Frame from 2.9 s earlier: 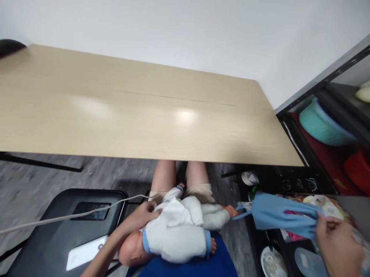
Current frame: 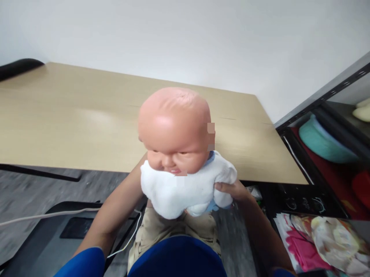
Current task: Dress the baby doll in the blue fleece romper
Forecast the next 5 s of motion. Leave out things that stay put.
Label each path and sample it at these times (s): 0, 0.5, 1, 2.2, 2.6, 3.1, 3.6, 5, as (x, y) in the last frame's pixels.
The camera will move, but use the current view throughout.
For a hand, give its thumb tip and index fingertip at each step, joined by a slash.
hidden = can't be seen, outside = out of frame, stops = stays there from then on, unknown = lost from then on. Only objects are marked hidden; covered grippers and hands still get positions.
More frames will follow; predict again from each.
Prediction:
baby doll in white clothes: (182, 185) (187, 149) (186, 142) (186, 133) (186, 133) (187, 133) (186, 132) (187, 123)
blue fleece romper: (212, 208) (212, 208) hidden hidden hidden hidden hidden (201, 197)
right hand: (209, 183)/(205, 168) (204, 136)/(201, 136) (204, 130)/(205, 127) (204, 136)/(209, 130) (205, 136)/(208, 129) (205, 135)/(208, 130) (204, 134)/(206, 127) (217, 199)/(218, 199)

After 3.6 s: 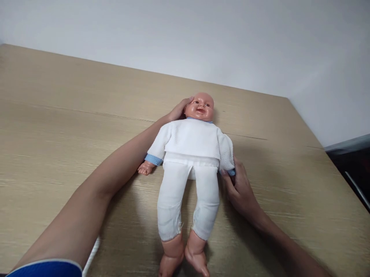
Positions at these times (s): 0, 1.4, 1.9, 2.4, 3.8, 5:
baby doll in white clothes: (192, 158) (195, 143) stops
left hand: (195, 94)/(204, 106) outside/(194, 259) outside outside outside outside/(192, 272)
right hand: (222, 170)/(225, 155) outside/(237, 270) (220, 258)/(218, 243) outside outside outside/(196, 229)

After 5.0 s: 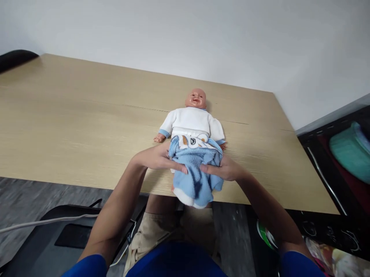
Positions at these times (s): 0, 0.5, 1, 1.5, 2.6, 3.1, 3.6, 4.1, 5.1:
blue fleece romper: (195, 168) (191, 165) (189, 168) (190, 159) (186, 169) (184, 166) (189, 157) (194, 161) (194, 158)
left hand: (188, 175)/(186, 170) (177, 186)/(177, 179) (187, 174)/(181, 172) (186, 152)/(181, 149) (175, 171)/(171, 166) (173, 163)/(173, 158) (174, 156)/(176, 146) (193, 158)/(190, 147) (195, 159)/(194, 154)
right hand: (198, 174)/(189, 160) (196, 159)/(188, 160) (193, 170)/(193, 169) (193, 155)/(192, 145) (186, 170)/(186, 160) (186, 169)/(186, 160) (197, 154)/(199, 149) (202, 160)/(210, 153) (204, 165)/(205, 162)

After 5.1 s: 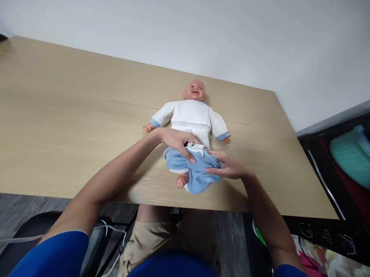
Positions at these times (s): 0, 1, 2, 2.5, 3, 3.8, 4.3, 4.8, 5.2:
blue fleece romper: (194, 165) (198, 164) (196, 162) (199, 157) (200, 155) (202, 174) (202, 172) (200, 171) (200, 163)
left hand: (195, 166)/(193, 159) (196, 164)/(198, 160) (201, 161)/(196, 157) (185, 169)/(194, 158) (200, 165)/(204, 157) (198, 173)/(206, 159) (199, 169)/(202, 157) (199, 170)/(208, 152) (197, 168)/(204, 154)
right hand: (205, 173)/(205, 167) (208, 167)/(206, 160) (209, 166)/(202, 165) unknown

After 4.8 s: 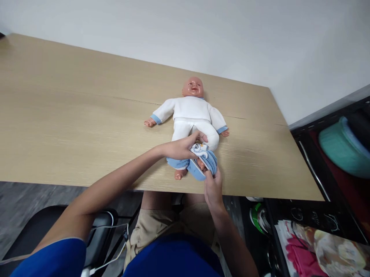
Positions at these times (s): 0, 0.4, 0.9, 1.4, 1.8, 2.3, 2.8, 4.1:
baby doll in white clothes: (192, 119) (192, 118) (191, 127) stops
blue fleece romper: (199, 161) (200, 153) (196, 153) (192, 143) (189, 145) (190, 140) stops
left hand: (199, 159)/(206, 143) (197, 157)/(203, 145) (194, 158)/(194, 147) (179, 133)/(176, 132) (177, 127)/(172, 127) (189, 115)/(182, 116) (181, 119)/(175, 122) (170, 119)/(172, 123)
right hand: (205, 168)/(204, 161) (209, 159)/(215, 151) (210, 162)/(212, 154) (210, 133)/(211, 134) (206, 132)/(207, 135) (205, 120)/(208, 126) (212, 121)/(210, 127) (208, 133)/(208, 127)

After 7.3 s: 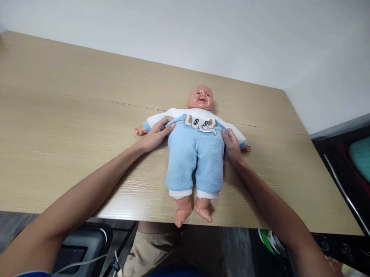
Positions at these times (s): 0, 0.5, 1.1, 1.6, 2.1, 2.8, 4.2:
left hand: (177, 125)/(175, 128) (175, 137)/(177, 127) (172, 125)/(173, 126) (172, 121)/(170, 127) (174, 120)/(173, 123) (172, 124)/(173, 126) (157, 114)/(160, 117)
right hand: (222, 129)/(221, 136) (220, 131)/(219, 137) (219, 132)/(220, 138) (223, 133)/(224, 140) (220, 113)/(225, 115) (165, 120)/(159, 117) (179, 113)/(187, 118)

